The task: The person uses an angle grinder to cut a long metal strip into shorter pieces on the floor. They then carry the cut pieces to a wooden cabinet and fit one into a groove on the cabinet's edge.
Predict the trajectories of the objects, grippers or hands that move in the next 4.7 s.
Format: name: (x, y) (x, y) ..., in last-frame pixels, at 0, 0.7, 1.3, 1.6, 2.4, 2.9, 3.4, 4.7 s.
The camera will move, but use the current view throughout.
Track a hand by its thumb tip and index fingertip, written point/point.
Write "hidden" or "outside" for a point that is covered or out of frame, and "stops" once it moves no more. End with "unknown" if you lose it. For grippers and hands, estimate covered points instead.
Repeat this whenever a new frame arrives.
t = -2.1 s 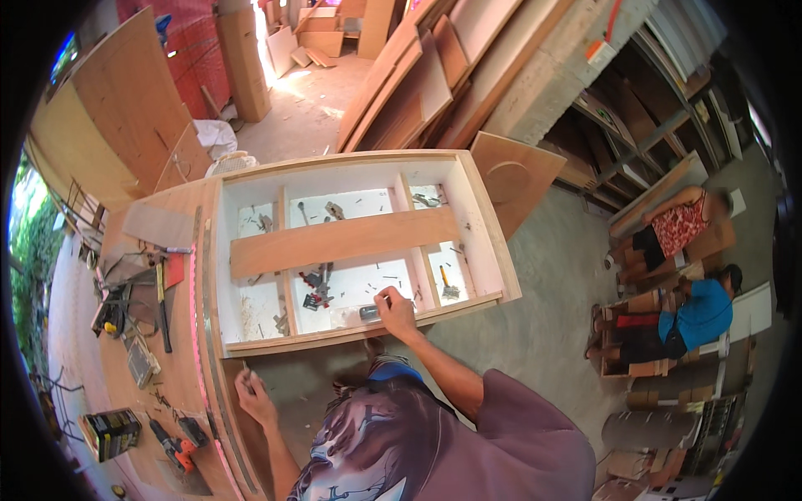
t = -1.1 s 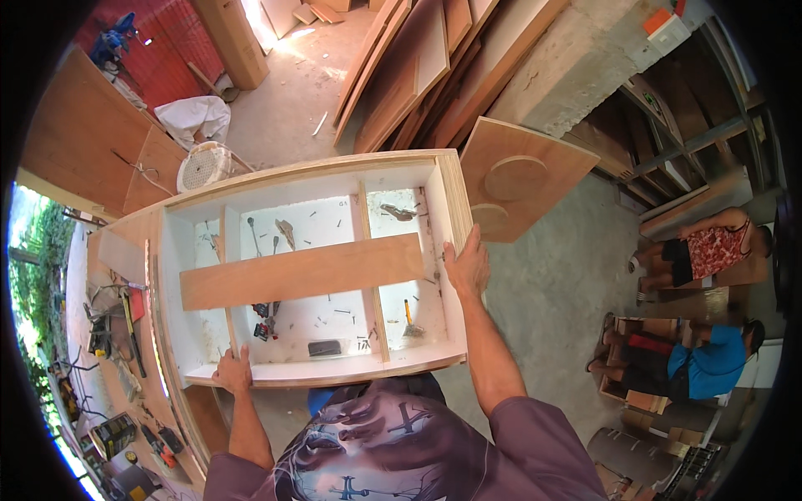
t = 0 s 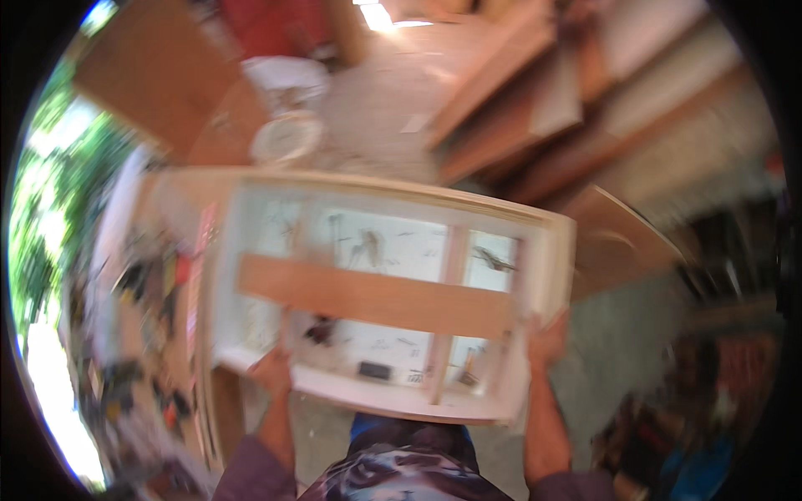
wooden cabinet with white interior: (382, 294) (472, 288) (508, 233) (509, 197) (445, 253) (389, 301) (403, 299) (375, 295)
left hand: (286, 355)/(279, 353) (477, 189)/(469, 194) (486, 192)/(480, 211) (488, 197)/(484, 215) (488, 200)/(484, 210) (497, 225)/(477, 202) (342, 385)/(316, 400) (354, 380)/(328, 389)
right hand: (535, 316)/(567, 308) (518, 336)/(551, 306) (560, 279)/(558, 253) (563, 246)/(548, 232) (563, 243)/(544, 227) (525, 214)/(529, 211) (546, 190)/(545, 195) (535, 197)/(533, 191)

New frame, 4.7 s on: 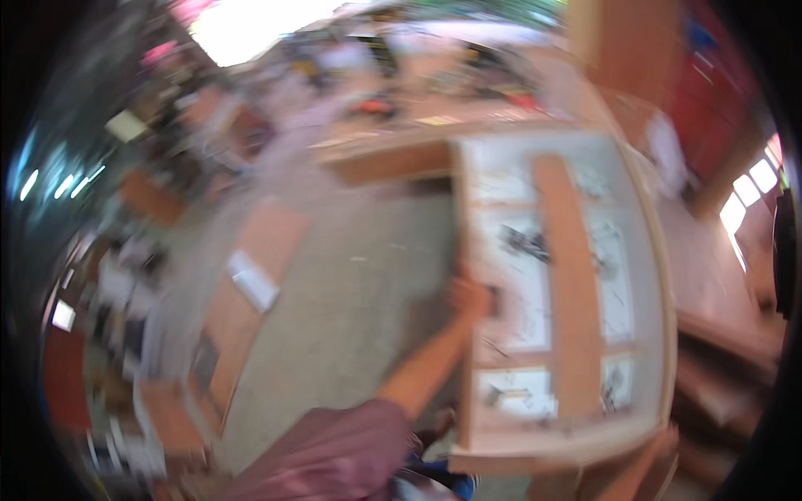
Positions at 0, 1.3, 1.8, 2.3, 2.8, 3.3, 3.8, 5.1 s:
wooden cabinet with white interior: (564, 288) (567, 298) (572, 309) (574, 312) (569, 303) (567, 297) (569, 299) (573, 310)
right hand: (661, 412)/(664, 409) (668, 431)/(669, 427) stops

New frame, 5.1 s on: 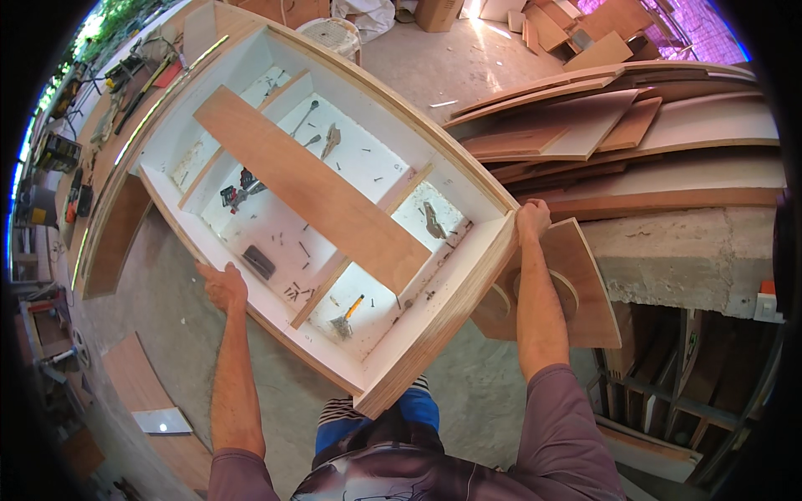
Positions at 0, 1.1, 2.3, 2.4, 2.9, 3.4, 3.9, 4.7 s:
wooden cabinet with white interior: (323, 203) (322, 203) (322, 197) (322, 197) (321, 197) (322, 197) (320, 195) (309, 177)
left hand: (227, 265)/(195, 262) (227, 265)/(194, 262) (232, 265)/(198, 262) (233, 266)/(199, 264) (233, 265)/(199, 263) (233, 266)/(199, 262) (233, 266)/(199, 264) (252, 268)/(212, 258)
right hand: (530, 205)/(527, 201) (531, 205)/(527, 201) (533, 206)/(530, 201) (534, 206)/(531, 201) (533, 206)/(530, 200) (533, 206)/(530, 201) (533, 203)/(531, 200) (276, 257)/(287, 240)

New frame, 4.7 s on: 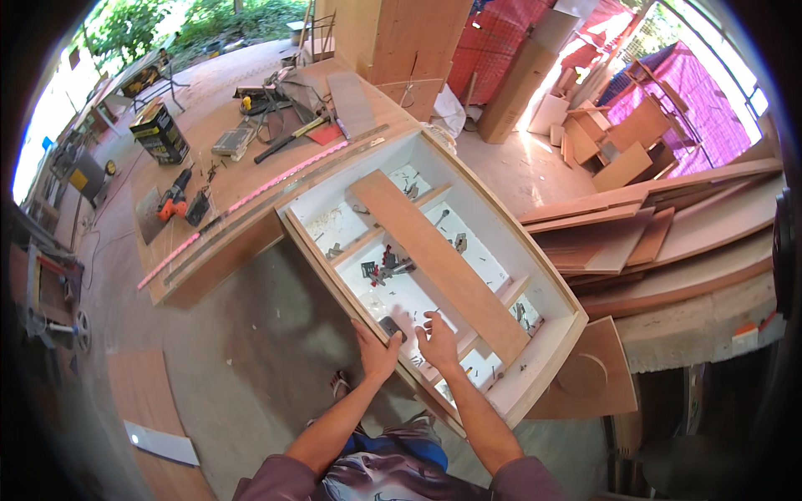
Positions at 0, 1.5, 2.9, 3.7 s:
long plywood plank: (440, 264) (426, 267) (467, 212) (467, 211)
left hand: (394, 334)/(351, 318) (368, 222)/(357, 231) (421, 161)/(412, 168) (423, 156)/(413, 160)
right hand: (419, 329)/(428, 318) (475, 334)/(466, 329) (530, 286)/(523, 284) (530, 281)/(520, 283)

